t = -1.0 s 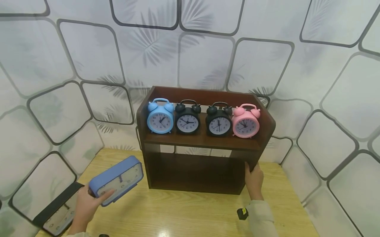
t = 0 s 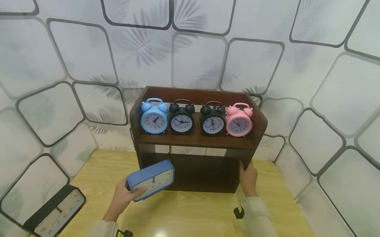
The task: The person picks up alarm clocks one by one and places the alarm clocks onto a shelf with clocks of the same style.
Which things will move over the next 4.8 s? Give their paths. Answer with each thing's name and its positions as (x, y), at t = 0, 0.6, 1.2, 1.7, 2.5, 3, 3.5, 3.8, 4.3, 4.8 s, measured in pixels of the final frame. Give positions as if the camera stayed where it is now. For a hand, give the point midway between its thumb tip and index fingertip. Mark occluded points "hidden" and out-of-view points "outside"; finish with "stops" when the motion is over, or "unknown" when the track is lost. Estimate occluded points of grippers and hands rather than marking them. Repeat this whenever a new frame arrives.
blue rectangular alarm clock: (151, 180) (178, 175) (193, 171) (202, 169) (212, 167) (214, 167) stops
left hand: (145, 181) (171, 175) (186, 170) (193, 166) (205, 164) stops

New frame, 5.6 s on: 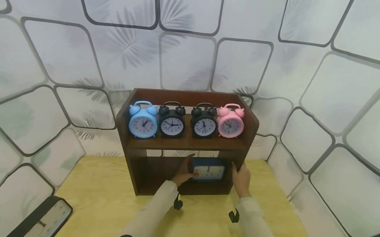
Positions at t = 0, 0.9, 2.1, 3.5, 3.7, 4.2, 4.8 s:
left hand: (197, 163) (182, 173) (148, 188) (78, 194) (72, 198) (65, 197) (59, 200)

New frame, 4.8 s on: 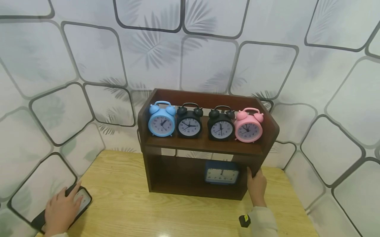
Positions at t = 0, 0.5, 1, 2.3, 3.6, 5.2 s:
black rectangular alarm clock: (62, 210) (63, 210) (66, 210) (77, 207) (83, 203) hidden
left hand: (81, 189) (75, 191) (72, 195) (64, 201) (75, 204) unknown

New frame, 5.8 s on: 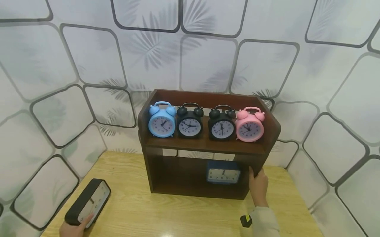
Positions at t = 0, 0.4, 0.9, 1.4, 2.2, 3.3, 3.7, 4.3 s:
black rectangular alarm clock: (88, 203) (91, 204) (91, 203) (93, 201) (92, 201) (87, 200) (86, 197) (87, 191)
left hand: (85, 217) (86, 212) (82, 207) (87, 205) (85, 210) (79, 210) (79, 205) (81, 195)

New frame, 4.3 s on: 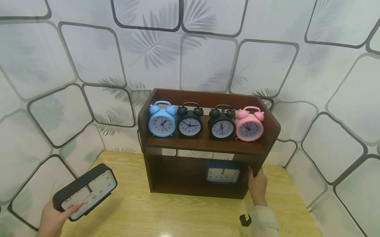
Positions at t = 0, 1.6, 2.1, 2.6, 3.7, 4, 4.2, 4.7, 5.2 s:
black rectangular alarm clock: (86, 192) hidden (114, 179) (124, 177) (157, 178) (164, 178) (167, 178) (174, 176) (178, 173)

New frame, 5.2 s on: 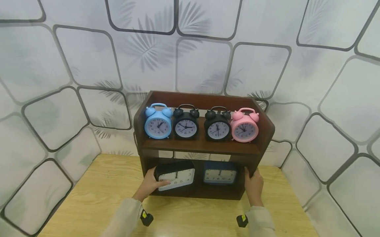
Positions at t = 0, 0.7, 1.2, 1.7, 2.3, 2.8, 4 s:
black rectangular alarm clock: (175, 175) (179, 173) (181, 173) stops

